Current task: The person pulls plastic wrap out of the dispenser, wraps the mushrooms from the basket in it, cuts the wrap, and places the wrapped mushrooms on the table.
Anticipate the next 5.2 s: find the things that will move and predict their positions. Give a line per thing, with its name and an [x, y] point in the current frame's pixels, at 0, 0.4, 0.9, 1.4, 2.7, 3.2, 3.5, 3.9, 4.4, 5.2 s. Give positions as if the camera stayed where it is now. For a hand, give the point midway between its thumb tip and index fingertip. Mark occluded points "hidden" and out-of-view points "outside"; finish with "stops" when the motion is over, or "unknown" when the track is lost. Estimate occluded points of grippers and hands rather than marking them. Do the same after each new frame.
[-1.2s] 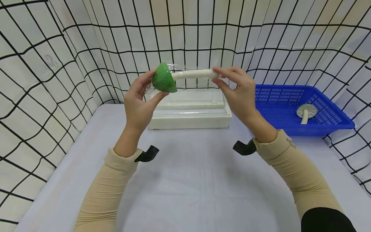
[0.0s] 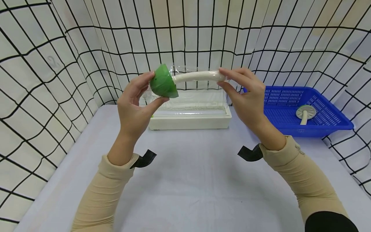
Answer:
green-capped long-stemmed mushroom: [182, 79] [182, 80] [183, 85] [184, 87] [188, 113] [188, 122] [190, 130] [188, 139] [186, 148] [185, 149]
clear plastic wrap sheet: [190, 88] [190, 89] [190, 92] [191, 95] [193, 115] [193, 121] [195, 127] [195, 135] [193, 142] [191, 140]
left hand: [154, 88] [153, 90] [152, 93] [151, 95] [157, 117] [161, 123] [164, 128] [165, 134] [165, 145] [163, 146]
right hand: [213, 77] [215, 78] [217, 83] [219, 86] [222, 111] [218, 120] [217, 126] [214, 133] [209, 145] [201, 153]

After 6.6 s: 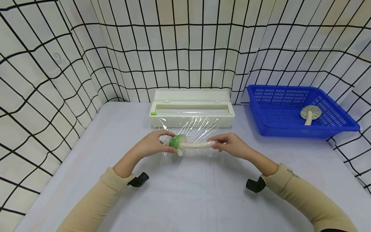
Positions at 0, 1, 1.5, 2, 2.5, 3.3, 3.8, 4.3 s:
green-capped long-stemmed mushroom: [187, 145] [188, 139] [188, 136] [188, 133] [187, 130] [187, 128] [187, 127] [186, 130]
clear plastic wrap sheet: [192, 133] [193, 132] [192, 130] [191, 129] stops
left hand: [169, 143] [167, 138] [167, 133] [166, 129] [165, 125] [166, 130] stops
right hand: [203, 144] [200, 139] [202, 136] [202, 133] [199, 125] [198, 128] stops

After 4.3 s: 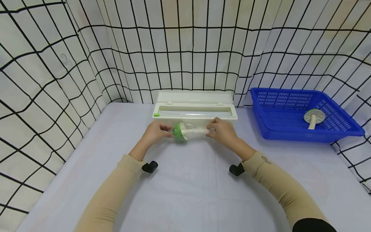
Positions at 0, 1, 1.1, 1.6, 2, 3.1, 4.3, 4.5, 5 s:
clear plastic wrap sheet: [192, 129] [196, 131] [196, 131] [197, 131] [176, 130] stops
left hand: [166, 132] [166, 135] [166, 135] [165, 130] [158, 120] [158, 111] unknown
right hand: [199, 132] [199, 136] [200, 136] [202, 136] [202, 132] [174, 117] [152, 116] [152, 115] [156, 116]

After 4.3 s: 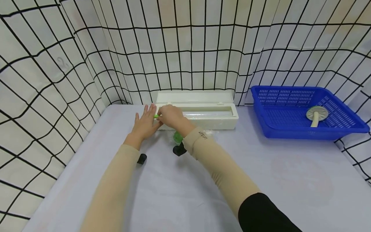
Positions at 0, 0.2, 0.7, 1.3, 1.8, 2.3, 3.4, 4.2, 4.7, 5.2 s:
small green slide cutter: [157, 117] [156, 116] [158, 116] [162, 116] [164, 116] [167, 116] [172, 116] stops
right hand: [151, 117] [151, 117] [155, 118] [158, 118] [162, 118] [166, 117] [172, 118] [168, 118] [169, 118] [171, 118]

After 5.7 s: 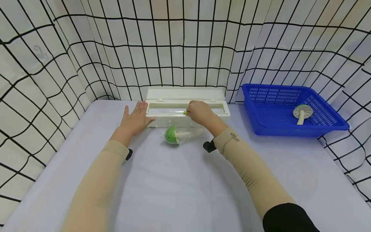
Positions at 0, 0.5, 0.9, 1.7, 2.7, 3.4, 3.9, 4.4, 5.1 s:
small green slide cutter: [185, 113] [195, 113] [209, 113] [219, 114] [225, 113] hidden hidden hidden [225, 113]
right hand: [181, 115] [192, 114] [202, 114] [213, 113] [219, 113] [214, 113] [209, 116] [211, 121] [209, 138]

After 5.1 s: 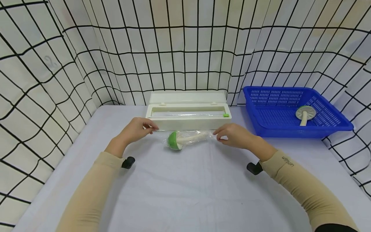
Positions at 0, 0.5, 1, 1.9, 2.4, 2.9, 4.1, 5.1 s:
left hand: [149, 130] [149, 134] [153, 138] [161, 129] [163, 134] [160, 133] [166, 137] [166, 132]
right hand: [211, 140] [211, 144] [209, 146] [205, 132] [195, 136] stops

